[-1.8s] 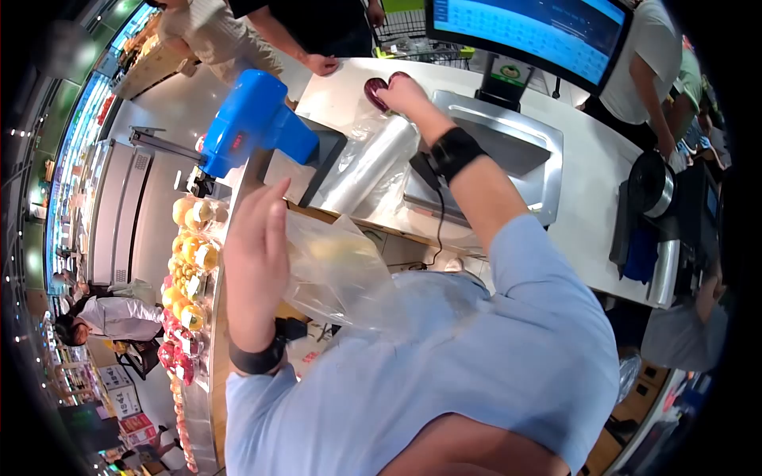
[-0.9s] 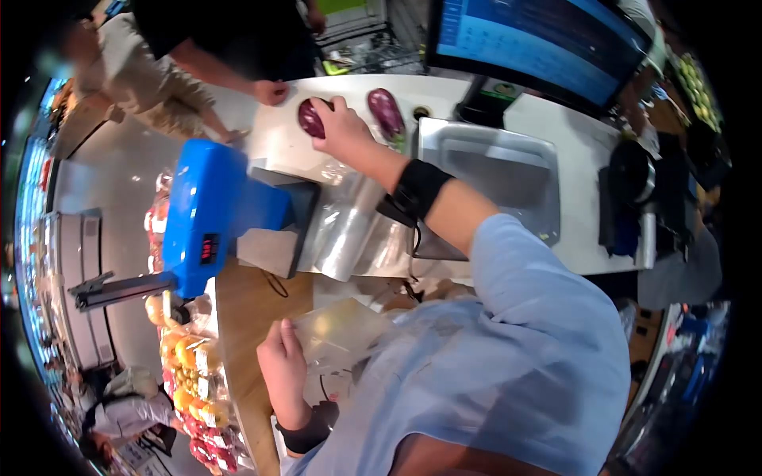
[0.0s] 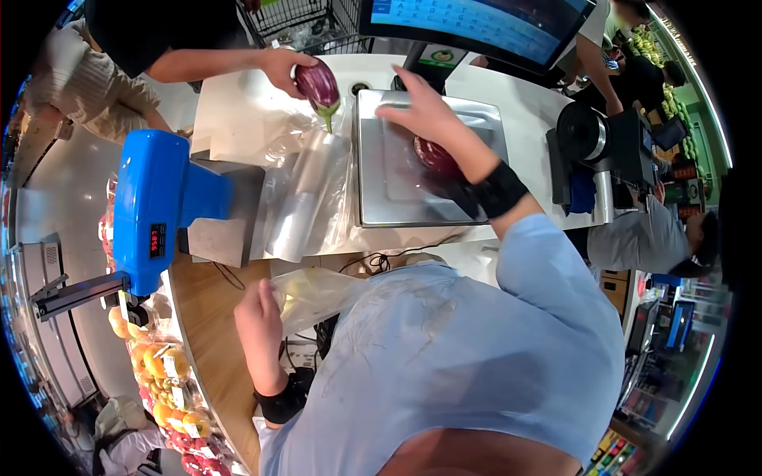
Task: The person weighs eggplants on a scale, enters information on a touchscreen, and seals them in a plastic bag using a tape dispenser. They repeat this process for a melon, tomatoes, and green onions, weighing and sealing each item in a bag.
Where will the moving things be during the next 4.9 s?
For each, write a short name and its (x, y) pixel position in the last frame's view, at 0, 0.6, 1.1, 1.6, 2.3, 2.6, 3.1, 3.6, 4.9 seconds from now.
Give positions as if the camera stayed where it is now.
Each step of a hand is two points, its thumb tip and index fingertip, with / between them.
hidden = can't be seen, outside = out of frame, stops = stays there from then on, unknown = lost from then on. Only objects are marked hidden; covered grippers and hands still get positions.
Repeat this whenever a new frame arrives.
purple striped eggplant: (318, 86) (392, 126) (383, 137) (389, 131) stops
clear plastic bag with green produce: (314, 297) (335, 306) (361, 310) (367, 314) (366, 318) (364, 321) (341, 300) (352, 254) (449, 407)
left hand: (263, 279)/(272, 290) (280, 292)/(290, 304) (309, 297)/(316, 305) (318, 302)/(325, 313) (308, 307)/(321, 325) (304, 305)/(320, 323) (260, 288)/(279, 290) (238, 320)/(260, 326) unknown
right hand: (380, 109)/(400, 64) (388, 110)/(408, 91) (378, 117)/(393, 88) (424, 131)/(428, 121) (409, 1)/outside (520, 153)/(522, 141) (520, 228)/(522, 222) (494, 216)/(495, 211) (460, 356)/(485, 283)

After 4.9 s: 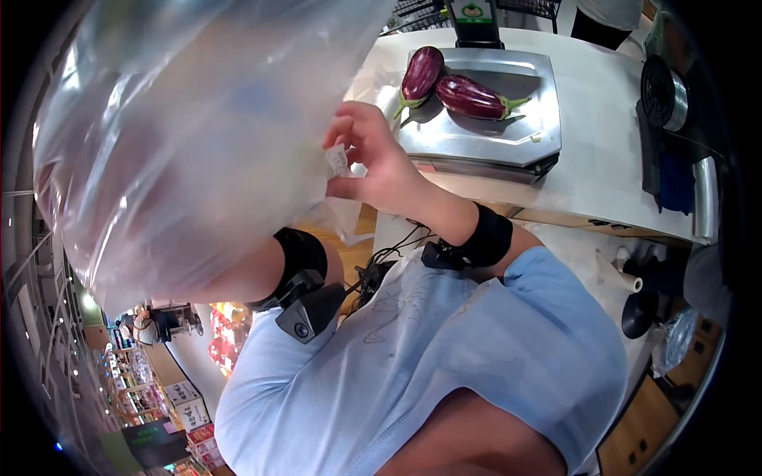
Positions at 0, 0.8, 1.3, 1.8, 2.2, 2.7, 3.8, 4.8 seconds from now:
purple striped eggplant: (473, 99) (473, 99) (473, 99) (473, 99) (473, 99) (473, 99) (399, 231) (430, 226)
clear plastic bag with green produce: (220, 137) (258, 149) (313, 116) (310, 109) (325, 98) (302, 141) (324, 225) (372, 225)
white price label: (337, 161) (329, 179) (325, 188) (328, 185) hidden hidden hidden hidden
left hand: (130, 186)/(125, 150) (114, 147)/(130, 107) (259, 180)/(242, 143) (297, 159)/(299, 125) (320, 139)/(292, 113) (268, 184)/(256, 182) (347, 266)/(328, 265) (348, 219)/(345, 234)
right hand: (323, 189)/(332, 114) (346, 240)/(313, 210) (325, 166)/(324, 127) (332, 170)/(330, 136) (335, 173)/(336, 138) (350, 201)/(343, 169) (399, 206)/(376, 231) (400, 212)/(409, 230)

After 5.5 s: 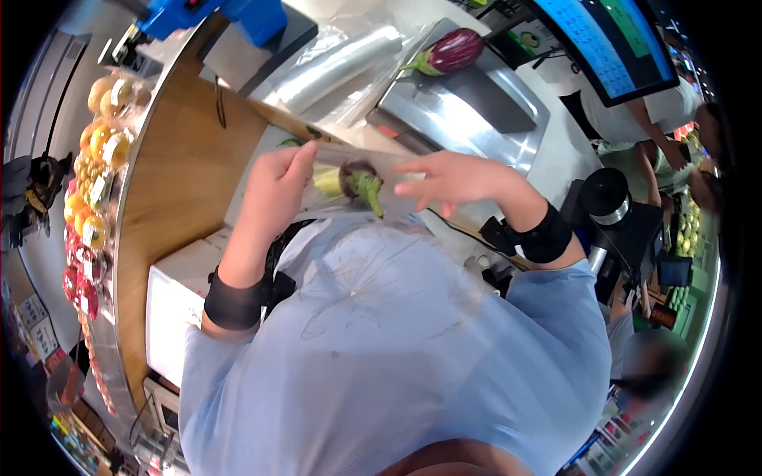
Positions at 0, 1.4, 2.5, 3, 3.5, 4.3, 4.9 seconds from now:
purple striped eggplant: (452, 52) (308, 191) (252, 137) (259, 145) (219, 137) (171, 129) hidden
clear plastic bag with green produce: (351, 184) (301, 200) (214, 157) (128, 207) (196, 139) (124, 132) (147, 71)
left hand: (315, 144)/(303, 179) (284, 129)/(287, 150) (217, 109)/(224, 115) (192, 22)/(209, 39) (235, 173)/(280, 70) (151, 92)/(131, 107) (125, 45)/(111, 51)
right hand: (399, 183)/(397, 157) (299, 139)/(295, 167) (323, 107)/(335, 124) (252, 139)/(226, 83) (226, 96)/(213, 98) (148, 98)/(163, 93) (135, 63)/(146, 68)

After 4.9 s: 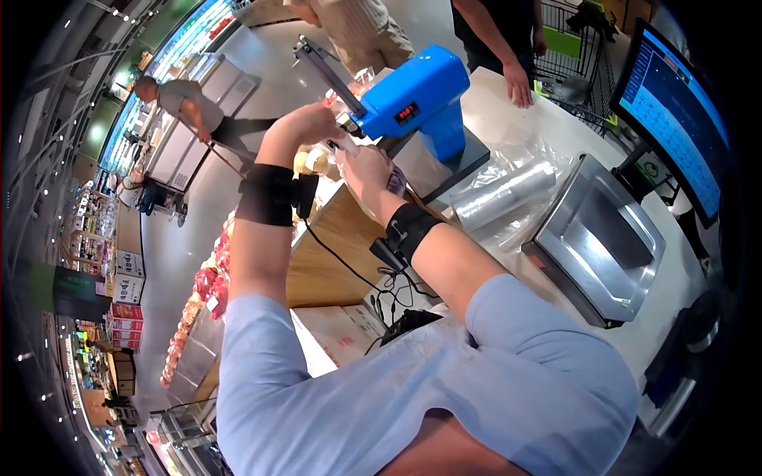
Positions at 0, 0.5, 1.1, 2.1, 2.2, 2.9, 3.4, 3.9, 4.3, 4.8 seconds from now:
purple striped eggplant: hidden hidden hidden (533, 108) (542, 91) (597, 48) hidden hidden hidden hidden
clear plastic bag with green produce: (381, 176) (375, 165) (373, 161) (553, 120) (564, 104) (643, 16) stops
left hand: (344, 133)/(327, 130) (344, 121)/(331, 127) (343, 114)/(328, 129) (543, 51)/(525, 49) (549, 38)/(531, 34) (605, 194)/(600, 194) (595, 292)/(583, 290) (596, 296)/(580, 301) (601, 298)/(586, 307) (600, 302)/(585, 310)
right hand: (347, 149)/(353, 156) (343, 146)/(348, 149) (345, 146)/(346, 146) (616, 251)/(625, 236) (623, 270)/(629, 257) (605, 303)/(604, 307) (592, 289)/(587, 289) (594, 294)/(589, 291) (592, 306)/(586, 303) (594, 310)/(587, 306)

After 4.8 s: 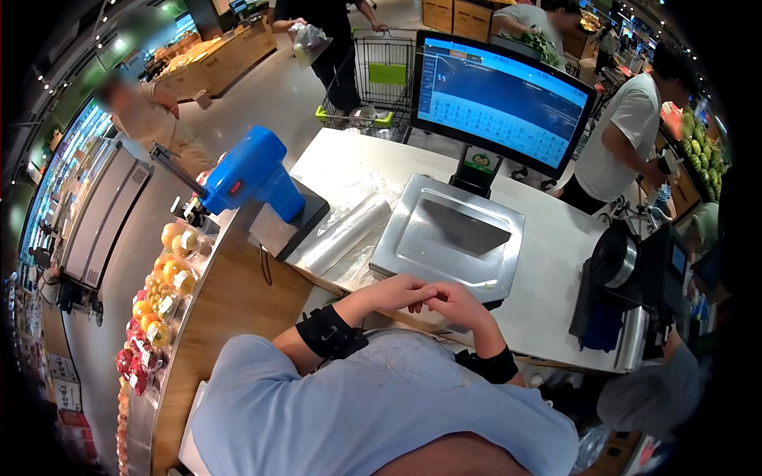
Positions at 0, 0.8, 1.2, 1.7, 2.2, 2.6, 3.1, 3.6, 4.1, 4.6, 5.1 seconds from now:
left hand: (435, 289)/(427, 302) (446, 296)/(439, 305) (450, 295)/(444, 306) (442, 284)/(440, 298) (441, 288)/(439, 295) (451, 284)/(448, 290) (462, 295)/(459, 300) (458, 302)/(455, 309) (438, 286)/(435, 295) (423, 265)/(426, 275) (429, 259)/(430, 267)
right hand: (430, 298)/(422, 298) (441, 304)/(432, 303) (447, 307)/(436, 299) (454, 311)/(436, 288) (457, 310)/(439, 290) (469, 305)/(452, 288) (477, 304)/(465, 300) (471, 311)/(462, 310) (450, 302)/(439, 296) (434, 288)/(427, 277) (440, 279)/(435, 270)

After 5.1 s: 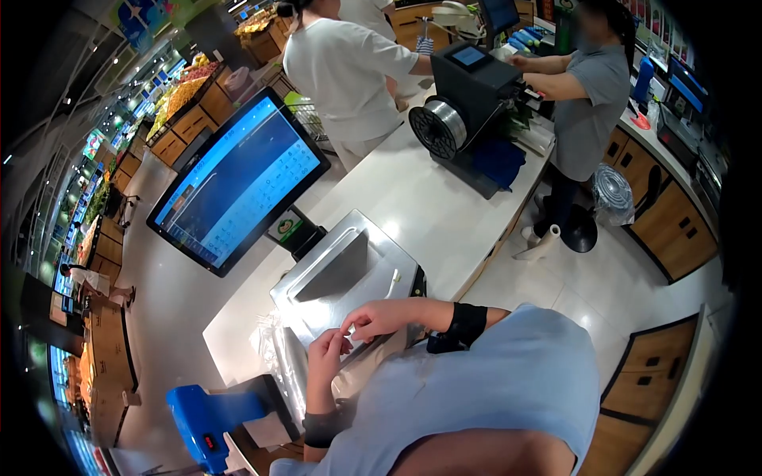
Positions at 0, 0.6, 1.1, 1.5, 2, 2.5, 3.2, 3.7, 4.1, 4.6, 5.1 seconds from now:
roll of clear plastic bags: (289, 369) (289, 369) (289, 369) (289, 369) (291, 365) (292, 375) (266, 394) (290, 386) (290, 386) (292, 386) (286, 380)
left hand: (338, 330)/(347, 331) (355, 334)/(363, 343) (358, 334)/(370, 340) (316, 356)/(321, 354) (309, 380)/(273, 375) (292, 380)/(289, 380) (260, 413)/(272, 389) (239, 388)/(253, 381) (250, 396)/(259, 384) (289, 409)/(264, 373) (252, 399)/(243, 389)
right hand: (355, 336)/(347, 333) (367, 333)/(365, 335) (376, 328)/(367, 332) (373, 336)/(355, 342) (360, 361)/(344, 363) (318, 399)/(313, 399) (257, 387)/(260, 371) (277, 358)/(269, 380) (279, 357)/(269, 384) (279, 356)/(267, 380) (278, 351)/(263, 374)

